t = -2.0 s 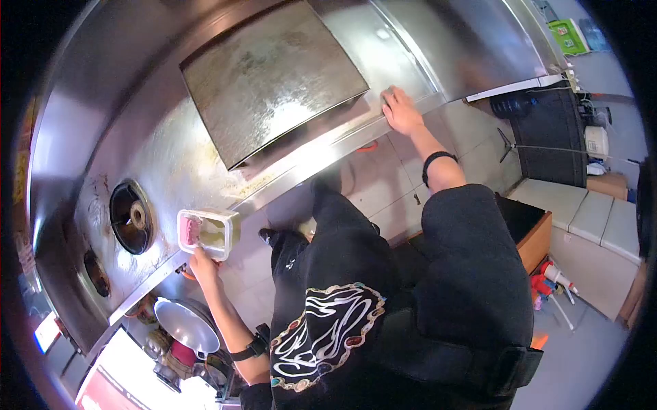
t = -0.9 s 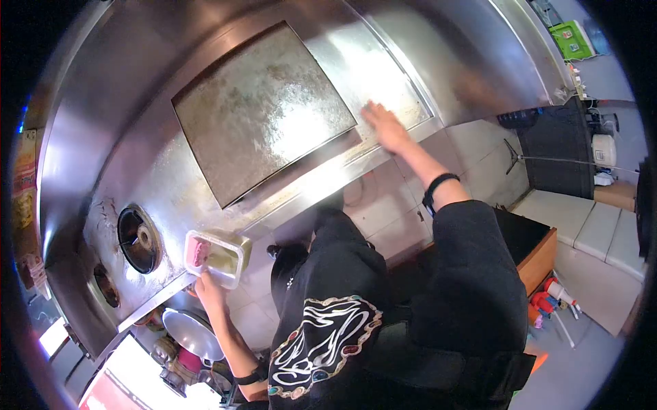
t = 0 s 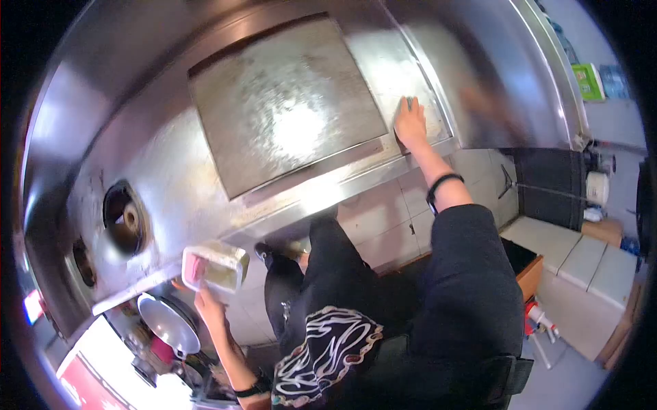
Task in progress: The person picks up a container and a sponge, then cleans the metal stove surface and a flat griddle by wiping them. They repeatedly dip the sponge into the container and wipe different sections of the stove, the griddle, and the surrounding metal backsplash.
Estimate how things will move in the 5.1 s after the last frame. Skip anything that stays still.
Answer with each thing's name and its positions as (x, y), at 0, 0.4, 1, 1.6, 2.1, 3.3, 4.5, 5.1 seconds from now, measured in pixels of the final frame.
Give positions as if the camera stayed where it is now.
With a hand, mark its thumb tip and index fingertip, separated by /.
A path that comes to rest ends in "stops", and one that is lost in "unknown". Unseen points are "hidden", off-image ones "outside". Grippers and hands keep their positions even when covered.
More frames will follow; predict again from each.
clear plastic soap container with pink sponge: (215, 266) (190, 279) (148, 314) (140, 294) (145, 291) (140, 298) (121, 254) (124, 256)
small gray scouring pad: (410, 104) (300, 192) (173, 193) (148, 158) hidden (154, 149) (116, 269) (119, 195)
left hand: (201, 283)/(213, 288) (182, 293)/(195, 296) (146, 325)/(154, 325) (134, 305)/(141, 303) (138, 302)/(143, 297) (137, 309)/(142, 304) (117, 264)/(126, 266) (121, 268)/(130, 270)
right hand: (401, 113)/(405, 98) (297, 209)/(296, 192) (169, 209)/(174, 194) (155, 173)/(149, 160) (163, 110)/(172, 93) (155, 162)/(150, 144) (117, 270)/(114, 265) (115, 199)/(119, 194)

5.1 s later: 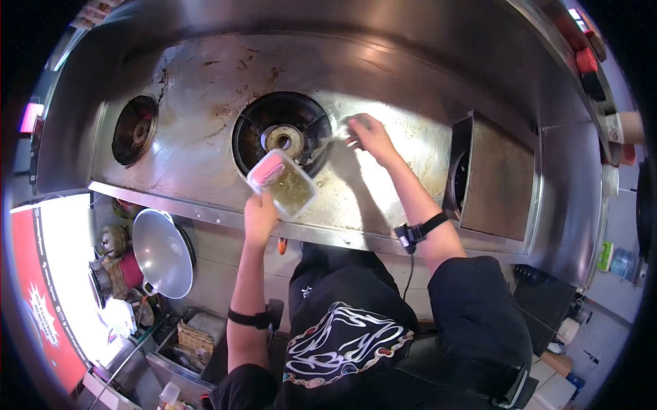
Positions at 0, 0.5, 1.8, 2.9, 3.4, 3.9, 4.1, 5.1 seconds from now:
clear plastic soap container with pink sponge: (282, 184) (242, 225) stops
small gray scouring pad: (356, 128) (327, 67) hidden (312, 86) (383, 56) hidden hidden hidden
left hand: (266, 194)/(272, 204) (229, 235)/(240, 238) (232, 234)/(241, 233) (232, 234)/(239, 231) (233, 236)/(237, 233) (234, 241)/(238, 240) (231, 238)/(235, 237) (233, 236)/(235, 235)
right hand: (350, 127)/(349, 125) (315, 76)/(315, 63) (400, 82)/(419, 82) (322, 90)/(314, 77) (370, 64)/(374, 53) (422, 72)/(435, 74) (373, 68)/(379, 58) (419, 77)/(432, 77)

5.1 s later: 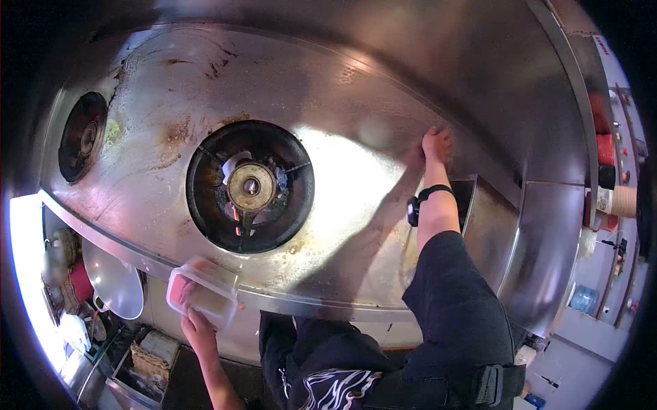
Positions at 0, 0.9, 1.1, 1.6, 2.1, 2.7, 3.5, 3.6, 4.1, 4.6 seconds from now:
clear plastic soap container with pink sponge: (203, 292) (200, 291) (201, 290) (137, 334) (113, 349) (89, 318) (76, 241) (77, 240) (84, 243) (79, 237)
small gray scouring pad: hidden (341, 188) (421, 190) (372, 262) (146, 239) (110, 191) (241, 91) (190, 110) (162, 93) (139, 79)
left hand: (190, 308)/(192, 300) (188, 304)/(197, 303) (191, 304)/(201, 311) (130, 342)/(141, 348) (111, 359)/(121, 363) (84, 326)/(93, 332) (66, 248)/(73, 252) (67, 248)/(74, 251) (71, 250)/(78, 252) (67, 242)/(74, 247)
right hand: (425, 125)/(439, 126) (351, 199)/(346, 183) (405, 188)/(421, 182) (350, 259)/(366, 248) (148, 256)/(154, 235) (113, 204)/(113, 185) (222, 83)/(254, 80) (177, 115)/(206, 95) (300, 78)/(328, 88) (126, 92)/(145, 68)

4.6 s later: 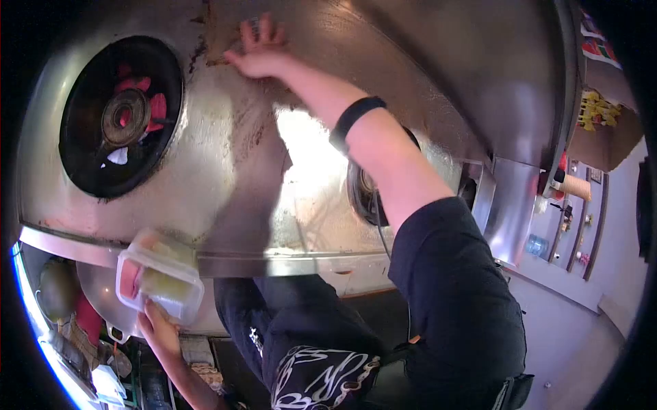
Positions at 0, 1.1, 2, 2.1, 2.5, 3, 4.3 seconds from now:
clear plastic soap container with pink sponge: (160, 279) (160, 284) (159, 278) (160, 278) (145, 309) (134, 363) (104, 345)
small gray scouring pad: (255, 36) hidden hidden (246, 48) (309, 63) (264, 151) (160, 196)
left hand: (144, 299)/(152, 299) (150, 309)/(145, 305) (147, 298)/(161, 302) (147, 298)/(161, 301) (138, 331)/(154, 331) (131, 378)/(145, 378) (98, 358)/(114, 364)
right hand: (233, 47)/(257, 22) (360, 37)/(379, 41) (307, 39)/(326, 25) (235, 76)/(248, 46) (290, 80)/(304, 55) (252, 176)/(261, 149) (169, 209)/(158, 189)

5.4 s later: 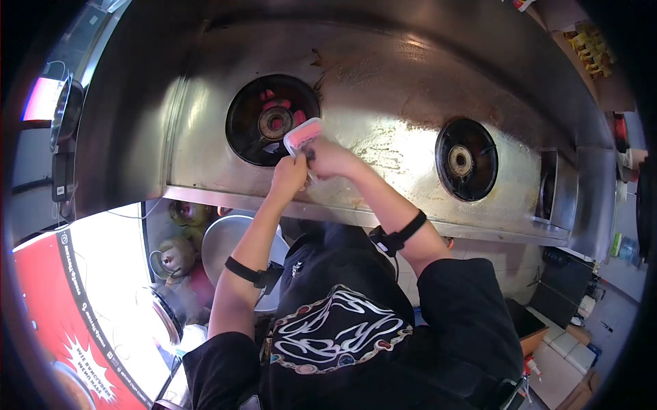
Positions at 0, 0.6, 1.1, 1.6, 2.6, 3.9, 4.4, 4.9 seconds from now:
clear plastic soap container with pink sponge: (303, 141) (271, 179) (252, 201) (242, 205) (243, 209) (206, 196) (210, 268) (211, 279)
small gray scouring pad: (310, 155) (339, 118) (338, 70) hidden hidden (332, 177) (186, 177) (170, 182)
left hand: (301, 155)/(304, 171) (257, 187)/(264, 201) (239, 210)/(248, 219) (229, 215)/(238, 219) (227, 221)/(237, 226) (199, 212)/(211, 218) (202, 281)/(215, 282) (205, 292)/(215, 292)
right hand: (307, 163)/(307, 157) (338, 130)/(335, 111) (337, 75)/(340, 63) (266, 61)/(271, 46) (221, 92)/(217, 80) (345, 184)/(329, 181) (197, 182)/(183, 180) (184, 185)/(172, 188)

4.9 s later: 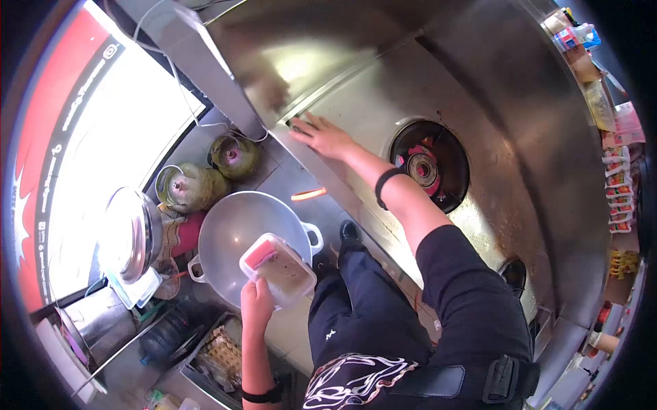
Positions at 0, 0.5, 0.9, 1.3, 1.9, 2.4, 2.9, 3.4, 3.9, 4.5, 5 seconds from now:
clear plastic soap container with pink sponge: (277, 269) (301, 242) (309, 226) (323, 205) (334, 203) (336, 207) (344, 210) (352, 201) stops
small gray scouring pad: (298, 126) (393, 91) (336, 94) (396, 125) (458, 166) (495, 197) (505, 202) hidden hidden hidden hidden
left hand: (261, 279)/(269, 285) (283, 249)/(295, 263) (292, 231)/(302, 245) (307, 209)/(315, 223) (318, 208)/(326, 222) (322, 210)/(328, 225) (331, 211)/(336, 225) (342, 202)/(343, 214) (339, 203)/(340, 215) (336, 200)/(338, 213) (336, 202)/(338, 220)
right hand: (309, 144)/(293, 134) (378, 99)/(382, 85) (337, 111)/(332, 93) (430, 111)/(436, 104) (423, 114)/(423, 108) (488, 190)/(501, 190) (500, 190)/(509, 195) (486, 177)/(490, 169) (484, 156)/(488, 149) (438, 108)/(446, 102) (492, 147)/(502, 152)

